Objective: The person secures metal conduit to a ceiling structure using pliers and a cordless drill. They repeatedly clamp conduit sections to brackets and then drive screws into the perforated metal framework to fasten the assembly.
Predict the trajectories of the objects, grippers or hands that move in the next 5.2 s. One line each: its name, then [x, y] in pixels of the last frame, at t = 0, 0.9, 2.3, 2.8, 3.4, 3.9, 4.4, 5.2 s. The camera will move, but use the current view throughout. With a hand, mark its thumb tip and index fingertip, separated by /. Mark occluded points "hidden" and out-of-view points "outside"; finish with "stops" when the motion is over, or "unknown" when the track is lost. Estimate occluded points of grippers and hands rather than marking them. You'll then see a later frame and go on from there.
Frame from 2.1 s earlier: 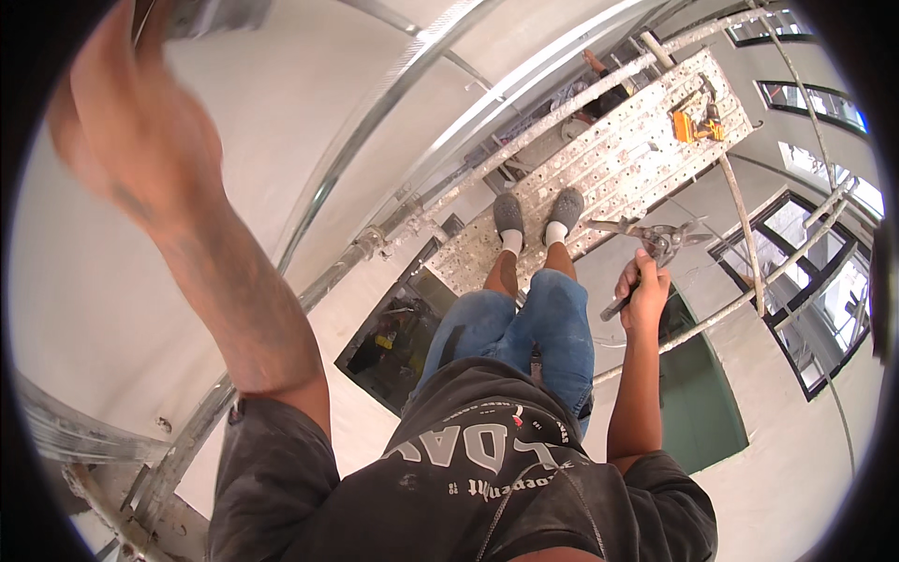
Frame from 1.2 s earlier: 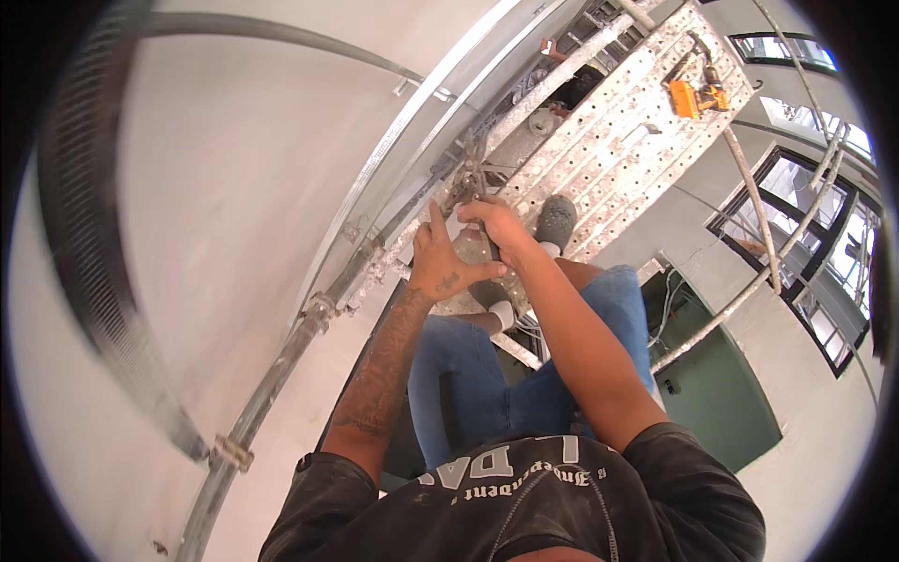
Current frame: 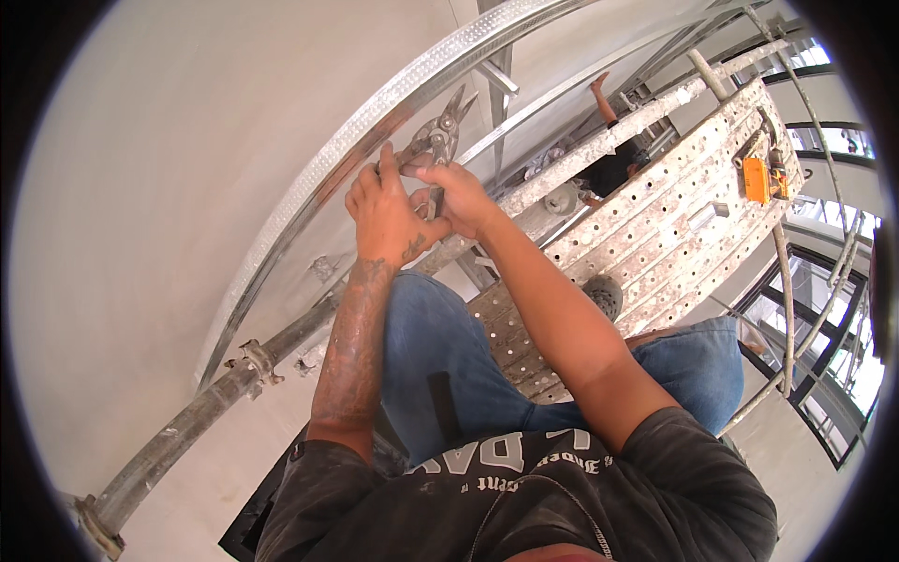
gray metal tin snips: [437, 140] [439, 134] [440, 119] [441, 122] [448, 129] [452, 123] stops
left hand: [433, 217]/[384, 148] [430, 194]/[406, 143] [426, 206]/[413, 164] [405, 206]/[403, 153] [387, 160]/[403, 171] [392, 152]/[407, 165] [390, 149]/[401, 168] [383, 151]/[398, 153]
right hand: [420, 164]/[404, 163] [413, 164]/[404, 150] [406, 165]/[421, 130] [401, 157]/[417, 152] [400, 146]/[402, 156] [404, 139]/[411, 144] [402, 136]/[410, 139] [402, 140]/[420, 141]

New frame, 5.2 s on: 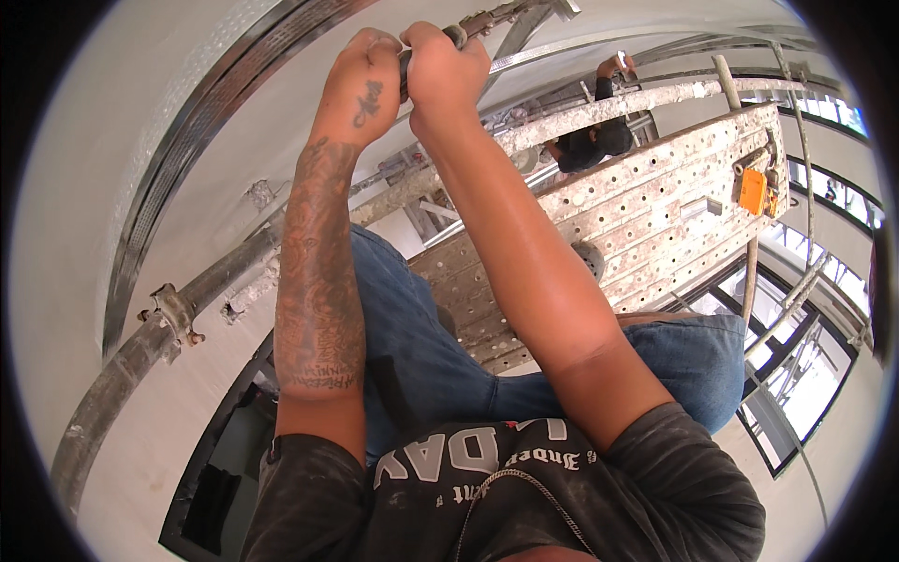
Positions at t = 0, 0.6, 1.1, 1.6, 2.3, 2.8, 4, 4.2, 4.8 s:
gray metal tin snips: [472, 27] [476, 24] [465, 39] [477, 35] [479, 36] [482, 38] [478, 39] [488, 39] [477, 40]
left hand: [382, 42]/[396, 53] [376, 39]/[390, 55] [385, 59]/[400, 78] [395, 56]/[406, 71] [402, 53]/[416, 73] [398, 55]/[408, 72] [409, 65]/[419, 93] [423, 60]/[435, 84] [429, 75]/[415, 61]
right hand: [412, 33]/[432, 41] [415, 32]/[429, 42] [405, 51]/[420, 60] [419, 45]/[427, 52] [420, 45]/[432, 49] [426, 50]/[438, 55] [416, 53]/[420, 62] [437, 45]/[439, 54] [454, 30]/[427, 45]

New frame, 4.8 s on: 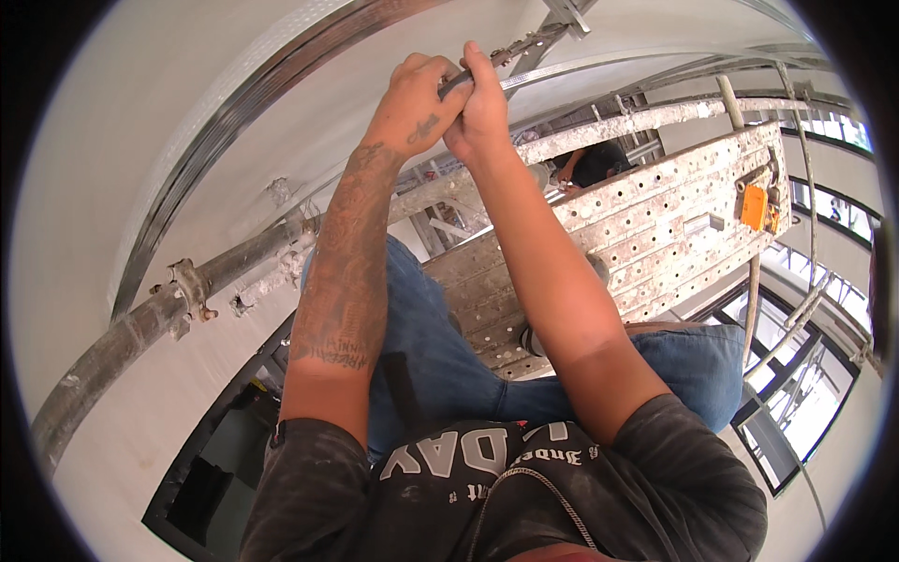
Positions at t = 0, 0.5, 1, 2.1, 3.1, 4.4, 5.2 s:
gray metal tin snips: [503, 56] [515, 49] [489, 52] [493, 57] [518, 62] [459, 78] [610, 125]
left hand: [459, 85]/[446, 72] [481, 73]/[453, 83] [474, 69]/[440, 83] [471, 83]/[446, 90] [472, 105]/[471, 88] [472, 80]/[460, 72] [579, 233]/[562, 176]
right hand: [483, 46]/[457, 59] [525, 58]/[456, 56] [482, 64]/[444, 63] [466, 76]/[458, 73] [465, 65]/[458, 72] [430, 61]/[423, 63] [607, 136]/[581, 163]

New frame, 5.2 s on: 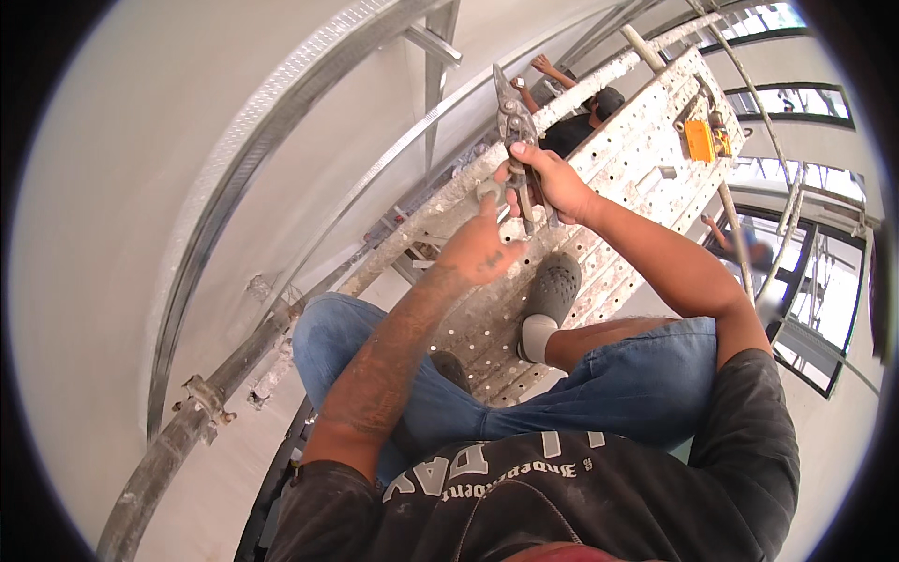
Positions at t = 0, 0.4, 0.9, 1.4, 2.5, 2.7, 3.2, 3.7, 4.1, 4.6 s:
gray metal tin snips: [515, 133] [540, 111] [555, 110] [527, 111] [529, 145] [525, 142] [573, 158] [570, 151] [563, 158] [557, 163]
yellow cordless drill: [705, 139] [705, 139] [705, 139] [705, 139] [705, 139] [705, 139] [709, 144] [746, 200] [675, 257] [640, 251]
left hand: [524, 245]/[492, 197] [556, 216]/[525, 182] [569, 220]/[532, 156] [546, 211]/[515, 160] [547, 215]/[537, 195] [536, 202]/[529, 199] [565, 205]/[549, 212] [560, 198]/[553, 199] [552, 211]/[536, 212] [543, 223]/[528, 211]
right hand: [516, 146]/[502, 180] [537, 129]/[506, 161] [551, 130]/[510, 164] [520, 124]/[489, 129] [631, 141]/[619, 135] [732, 171]/[724, 176] [709, 142]/[699, 142] [750, 219]/[745, 205] [646, 285]/[651, 269] [611, 284]/[613, 267]

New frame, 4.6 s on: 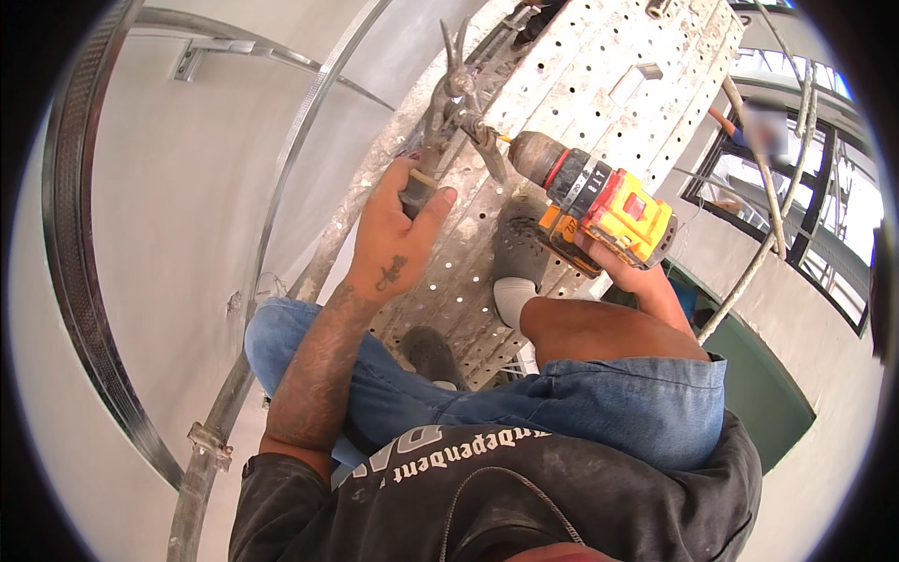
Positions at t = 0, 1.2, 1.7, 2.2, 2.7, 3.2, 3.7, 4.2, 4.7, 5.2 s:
gray metal tin snips: [454, 104] [452, 112] [448, 112] [455, 113] [454, 111] [461, 111] [462, 123] [409, 129] [417, 130] [470, 137]
yellow cordless drill: [601, 205] [586, 199] [587, 197] [591, 198] [594, 192] [596, 196] [593, 199] [693, 121] [672, 81] [683, 90]
left hand: [450, 194]/[434, 179] [449, 204]/[434, 189] [449, 210]/[430, 184] [452, 211]/[435, 187] [452, 209]/[432, 186] [455, 206]/[436, 186] [456, 205]/[437, 196] [406, 210]/[404, 208] [409, 229]/[410, 218] [453, 232]/[448, 223]
right hand: [579, 240]/[578, 218] [577, 235]/[573, 201] [577, 231]/[569, 206] [580, 231]/[570, 207] [581, 227]/[574, 196] [579, 229]/[575, 199] [575, 231]/[577, 196] [668, 137]/[670, 110] [677, 67]/[679, 59] [499, 191]/[492, 183]

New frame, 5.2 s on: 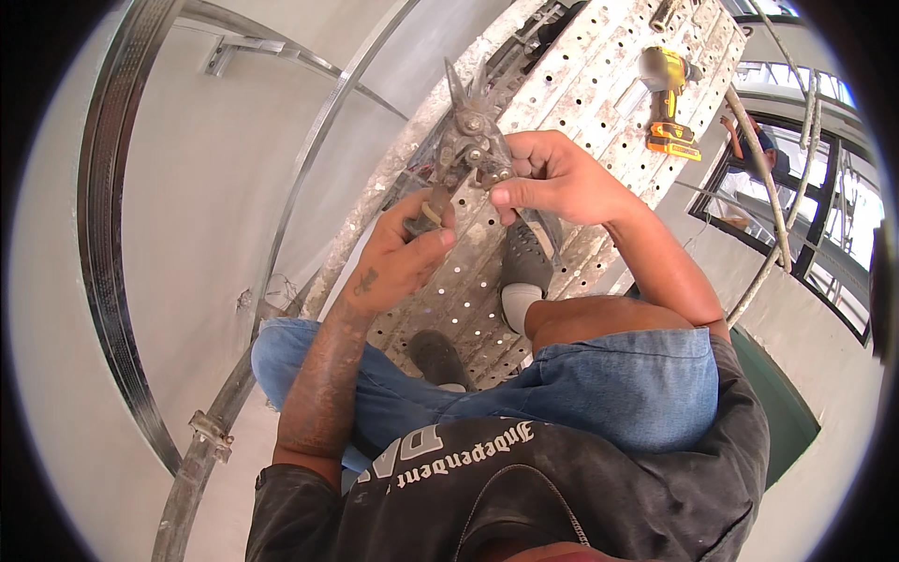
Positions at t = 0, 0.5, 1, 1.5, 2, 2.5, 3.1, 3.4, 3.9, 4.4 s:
gray metal tin snips: [471, 148] [445, 139] [361, 122] [375, 102] [359, 74] [353, 82] [291, 128] [258, 124] [249, 106] [361, 153]
left hand: [453, 232]/[450, 225] [434, 222]/[426, 216] [366, 185]/[357, 154] [337, 189]/[302, 170] outside outside outside outside/[243, 1] stops
right hand: [495, 195]/[490, 189] [463, 181]/[447, 170] [384, 178]/[340, 158] [414, 134]/[361, 141] [412, 90]/[364, 115] [384, 121]/[356, 124] [291, 176]/[280, 155] [231, 172]/[231, 155] [207, 133]/[213, 126] [320, 191]/[327, 176]

